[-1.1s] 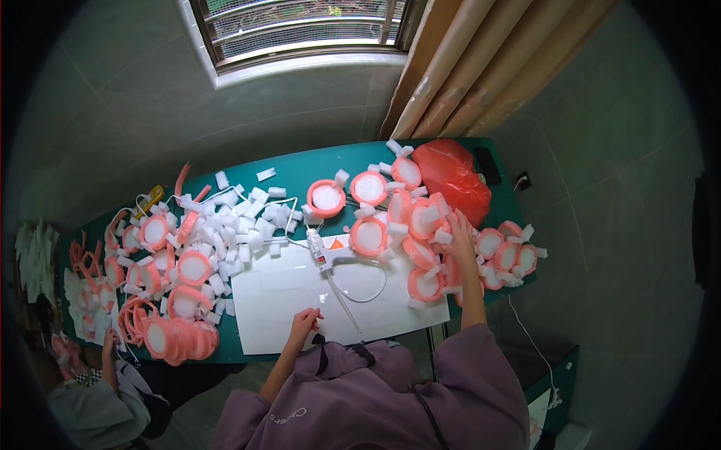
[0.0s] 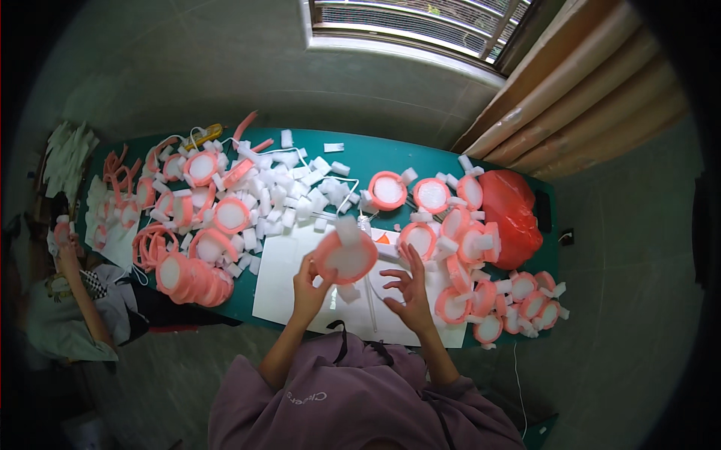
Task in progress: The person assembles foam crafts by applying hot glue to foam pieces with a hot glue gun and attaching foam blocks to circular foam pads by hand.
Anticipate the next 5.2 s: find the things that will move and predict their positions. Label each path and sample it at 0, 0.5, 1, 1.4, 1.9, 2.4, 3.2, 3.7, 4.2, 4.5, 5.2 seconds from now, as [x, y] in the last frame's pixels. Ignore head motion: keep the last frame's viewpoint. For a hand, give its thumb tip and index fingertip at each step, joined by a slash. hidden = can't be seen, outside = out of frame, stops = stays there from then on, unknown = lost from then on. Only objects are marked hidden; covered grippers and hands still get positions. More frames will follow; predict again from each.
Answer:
pink-rimmed round foam pad with white blocks: [346, 255] [273, 249] [209, 270] [193, 270] [237, 252] [246, 263] [230, 270] [224, 267] [52, 132] [181, 22] [190, 311]
white hot glue gun: [368, 236] [368, 236] [368, 236] [413, 216] [397, 284] [299, 312] [263, 325] [256, 340] [345, 263] stops
left hand: [335, 271]/[326, 253] [257, 264]/[258, 250] [196, 290]/[203, 265] [185, 287]/[195, 259] [236, 270]/[223, 249] [242, 278]/[229, 258] [226, 286]/[212, 265] [219, 283]/[207, 266] [64, 164]/[45, 143] [167, 36]/[175, 13] [192, 320]/[182, 315]
right hand: [383, 298]/[410, 246] [392, 259]/[389, 242] [388, 252]/[392, 236] [409, 223]/[410, 223] [384, 304]/[379, 278] [313, 322]/[309, 307] [295, 324]/[300, 320] [299, 329]/[300, 319] [381, 268]/[372, 252] [402, 260]/[387, 243] [266, 246]/[261, 232]

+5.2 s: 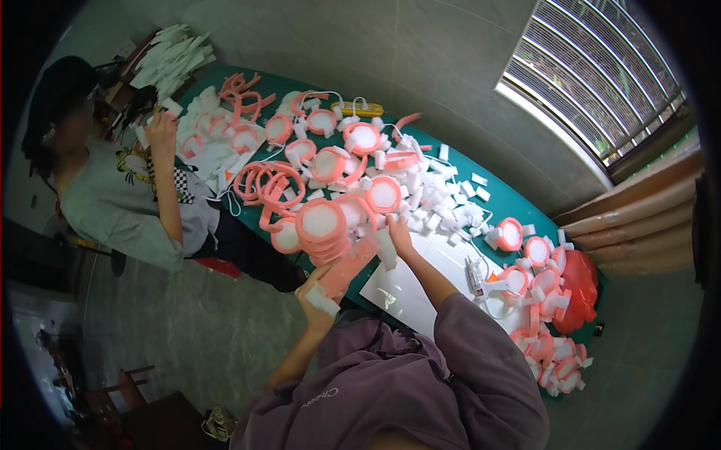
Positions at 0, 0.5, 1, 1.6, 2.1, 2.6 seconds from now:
pink-rimmed round foam pad with white blocks: [348, 268] [325, 256] [347, 255] [428, 269] [435, 260] [427, 262]
small white foam block: hidden [398, 220] [445, 216] [470, 280] [473, 271] [466, 275]
left hand: [346, 277]/[335, 268] [328, 273]/[317, 267] [337, 270]/[326, 252] [418, 284]/[413, 260] [418, 273]/[419, 251] [407, 272]/[415, 258]
right hand: [387, 234]/[388, 219] [389, 236]/[390, 223] [438, 234]/[449, 209] [457, 302]/[477, 276] [455, 294]/[482, 269] [448, 297]/[471, 277]

